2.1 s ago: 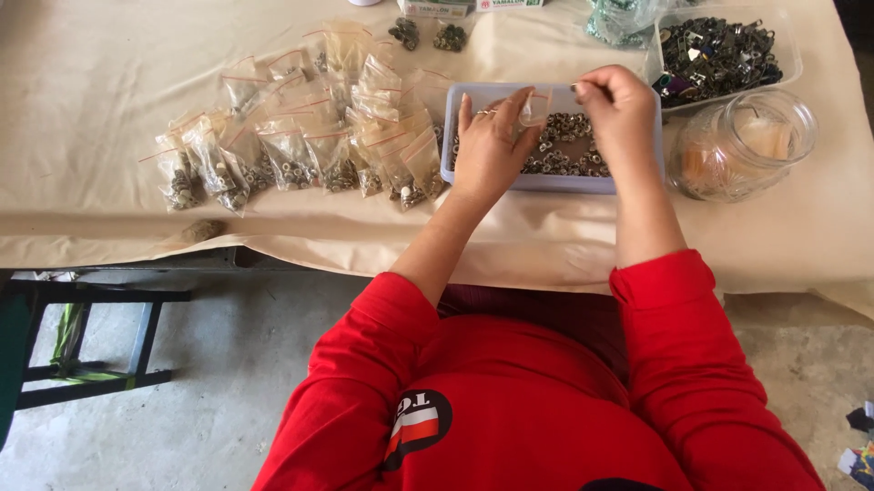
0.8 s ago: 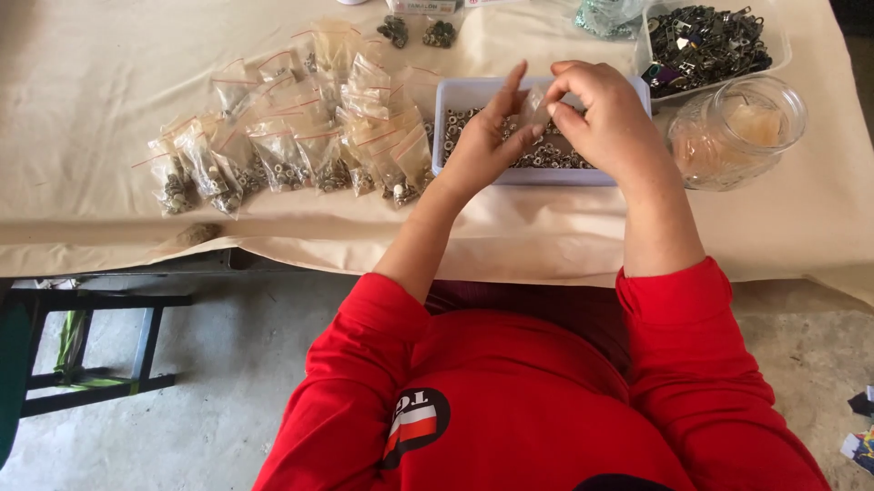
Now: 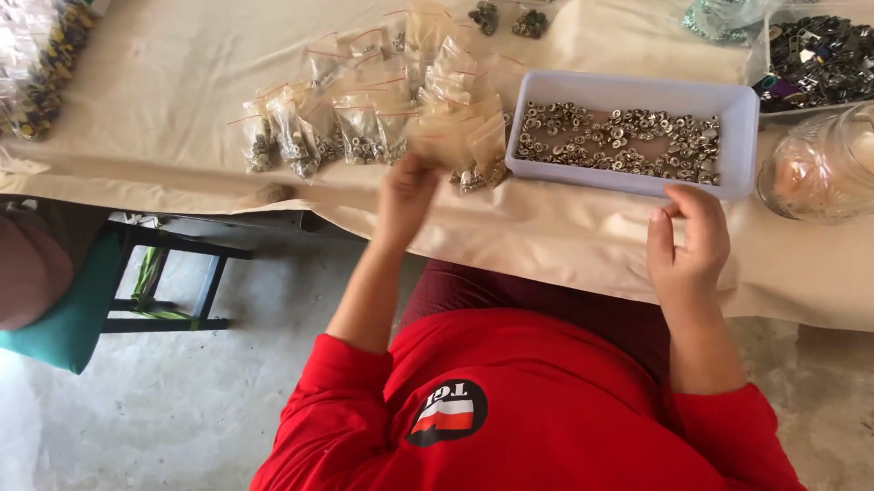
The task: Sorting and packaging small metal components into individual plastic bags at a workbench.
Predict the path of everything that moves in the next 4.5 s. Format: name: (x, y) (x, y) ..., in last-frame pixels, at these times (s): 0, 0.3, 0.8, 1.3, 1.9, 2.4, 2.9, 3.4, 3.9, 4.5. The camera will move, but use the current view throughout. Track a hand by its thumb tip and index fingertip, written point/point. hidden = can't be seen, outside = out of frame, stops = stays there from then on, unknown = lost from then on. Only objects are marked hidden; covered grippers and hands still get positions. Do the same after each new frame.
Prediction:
small clear zip bag of metal parts: (437, 142) (362, 140) (356, 138) (360, 131) stops
small clear zip bag with red seal: hidden hidden hidden hidden hidden hidden hidden outside outside (663, 154)
left hand: (442, 174)/(442, 163) (370, 165)/(343, 126) (360, 171)/(326, 121) (358, 159)/(330, 105) (450, 200)/(461, 188) (470, 196)/(486, 177) (465, 200)/(476, 180) (489, 201)/(499, 180) (603, 196)/(628, 151) (666, 160)/(671, 152)
right hand: (665, 208)/(669, 189) (678, 222)/(679, 205) (674, 225)/(670, 210) (671, 221)/(667, 211) (673, 219)/(665, 210) outside (821, 172)/(814, 162) outside outside (683, 168)/(691, 152)

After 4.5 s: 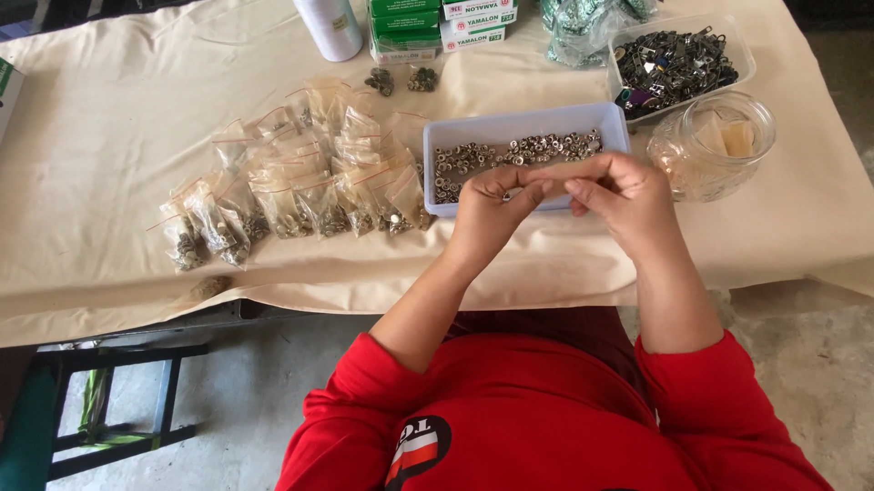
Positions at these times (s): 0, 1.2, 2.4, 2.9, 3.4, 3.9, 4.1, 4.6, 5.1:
small clear zip bag with red seal: (549, 177) (532, 211) (530, 301) (512, 333) (483, 247) (476, 131) (486, 132) (491, 132) (500, 144)
left hand: (551, 183)/(554, 176) (539, 209)/(537, 204) (528, 299)/(543, 307) (526, 350)/(550, 320) (490, 262)/(505, 229) (492, 138)/(476, 109) (503, 141)/(484, 115) (510, 139)/(494, 111) (523, 156)/(508, 124)
right hand: (569, 185)/(572, 171) (552, 215)/(548, 199) (529, 314)/(543, 327) (518, 359)/(520, 346) (586, 160)/(573, 151) (575, 153)/(563, 147) (567, 157)/(552, 163) (551, 172)/(554, 129) (537, 156)/(537, 145)

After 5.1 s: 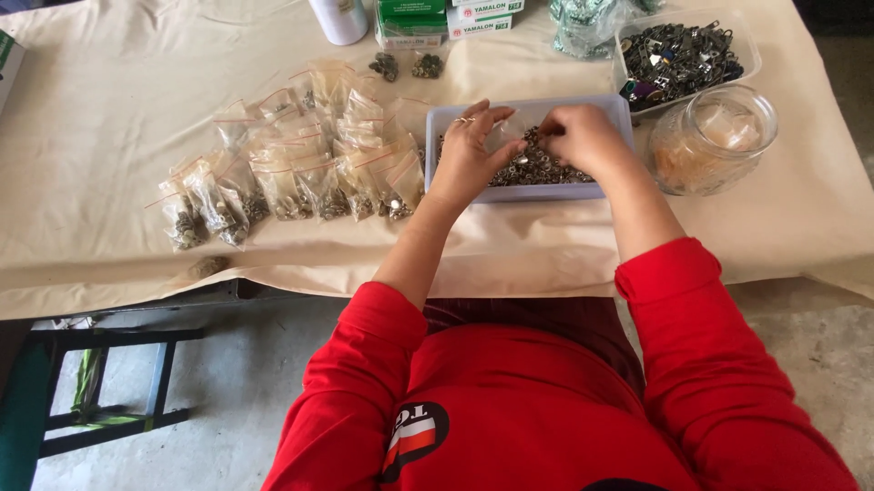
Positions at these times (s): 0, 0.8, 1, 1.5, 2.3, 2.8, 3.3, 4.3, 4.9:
pinch of small silver metal fasteners: (542, 135) (537, 113) (531, 115) (531, 115) (532, 112) (532, 120) (528, 116) hidden hidden
right hand: (540, 148)/(541, 137) (535, 108)/(539, 101) (531, 108)/(533, 103) (531, 112)/(533, 101) (531, 111)/(529, 104) (532, 115)/(527, 108) (531, 110)/(521, 109) (525, 158)/(522, 152) (535, 107)/(534, 107)

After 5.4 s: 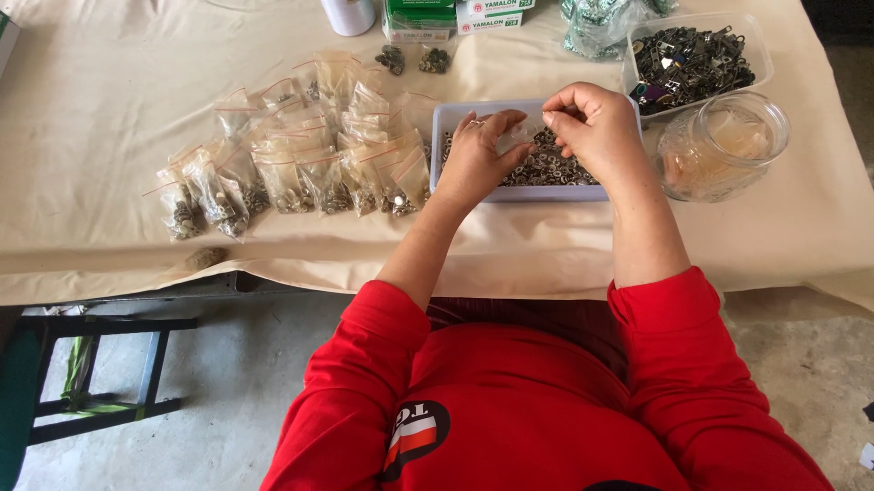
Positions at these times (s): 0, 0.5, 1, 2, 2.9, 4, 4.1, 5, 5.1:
right hand: (548, 117)/(545, 114) (542, 117)/(535, 107) (546, 142)/(539, 131) (557, 120)/(555, 114) (547, 119)/(540, 117) (542, 130)/(528, 120) (542, 129)/(536, 125) (552, 189)/(553, 169) (541, 191)/(551, 173)

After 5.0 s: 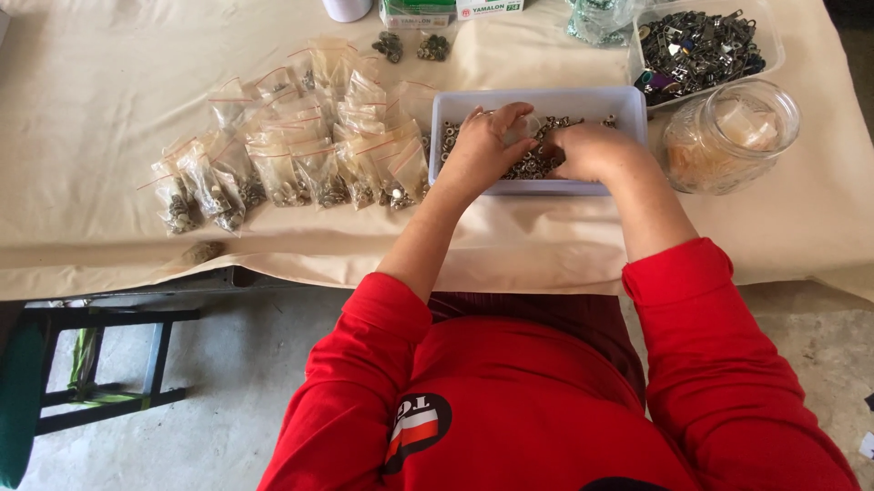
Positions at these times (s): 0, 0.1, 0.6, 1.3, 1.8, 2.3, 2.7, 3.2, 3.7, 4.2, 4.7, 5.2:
left hand: (530, 146)/(530, 107) (531, 144)/(531, 107) (533, 145)/(530, 112) (530, 145)/(528, 110) (532, 145)/(531, 111) (527, 142)/(526, 106) (538, 148)/(536, 106) (534, 136)/(535, 117) (531, 134)/(520, 93) (530, 146)/(530, 109) (532, 148)/(533, 118) (532, 148)/(534, 120)
right hand: (553, 181)/(554, 161) (542, 183)/(553, 165) (563, 117)/(557, 117) (558, 107)/(542, 101) (547, 107)/(537, 101) (543, 167)/(552, 147) (545, 120)/(536, 120) (546, 110)/(542, 82) (538, 175)/(541, 161) (562, 116)/(562, 105) (550, 119)/(542, 107) (547, 104)/(540, 100)

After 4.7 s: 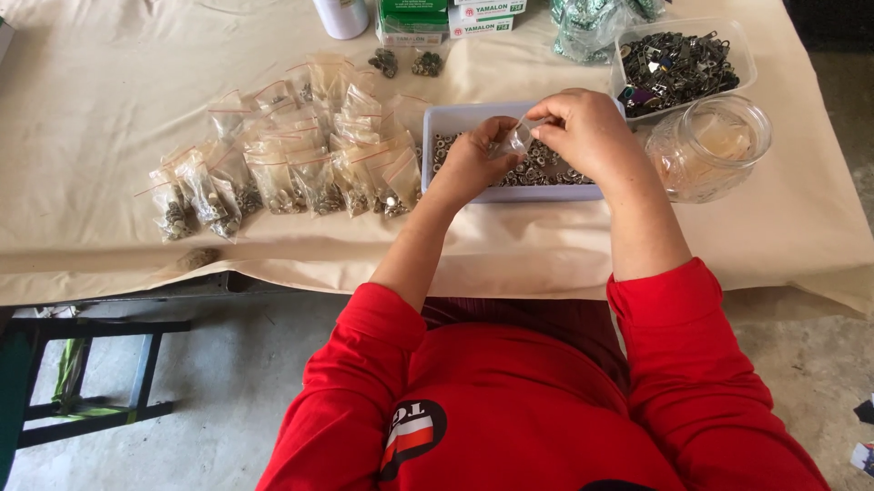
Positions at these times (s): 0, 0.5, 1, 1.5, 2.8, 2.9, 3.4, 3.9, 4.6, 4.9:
small clear zip bag with red seal: (515, 139) (516, 138) (516, 134) (502, 124) (516, 140) (516, 139) (517, 139) (514, 140) (516, 140) (509, 131)
left hand: (519, 158)/(520, 129) (518, 158)/(520, 131) (521, 152)/(517, 127) (511, 139)/(501, 107) (519, 158)/(515, 128) (519, 158)/(514, 125) (521, 159)/(515, 129) (520, 157)/(514, 128) (519, 158)/(515, 128) (514, 153)/(507, 116)
right hand: (535, 130)/(527, 119) (532, 116)/(526, 112) (542, 119)/(535, 120) (520, 179)/(518, 168) (538, 121)/(532, 120) (541, 119)/(536, 117) (536, 121)/(530, 119) (543, 119)/(537, 111) (530, 121)/(526, 112) (535, 161)/(534, 140)

